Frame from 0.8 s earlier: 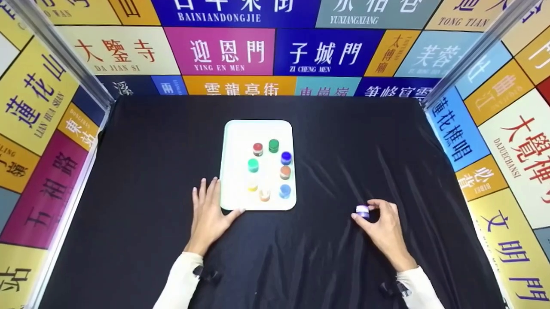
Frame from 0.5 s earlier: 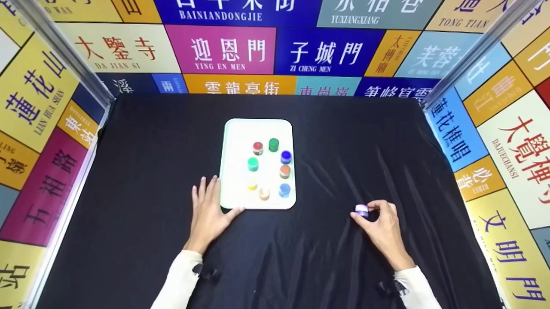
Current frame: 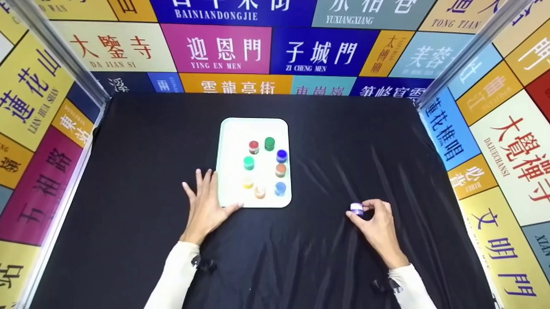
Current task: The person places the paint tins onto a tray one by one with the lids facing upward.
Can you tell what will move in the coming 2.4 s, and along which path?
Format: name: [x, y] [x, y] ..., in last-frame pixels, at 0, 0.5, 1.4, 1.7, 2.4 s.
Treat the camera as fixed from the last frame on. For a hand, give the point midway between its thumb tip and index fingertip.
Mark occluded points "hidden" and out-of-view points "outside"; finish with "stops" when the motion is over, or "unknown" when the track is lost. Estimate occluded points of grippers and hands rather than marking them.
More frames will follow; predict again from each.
purple paint tin with white lid: [357, 209] [358, 205] [324, 174] [317, 162] [291, 142]
right hand: [361, 206] [362, 202] [328, 170] [320, 158] [295, 138]

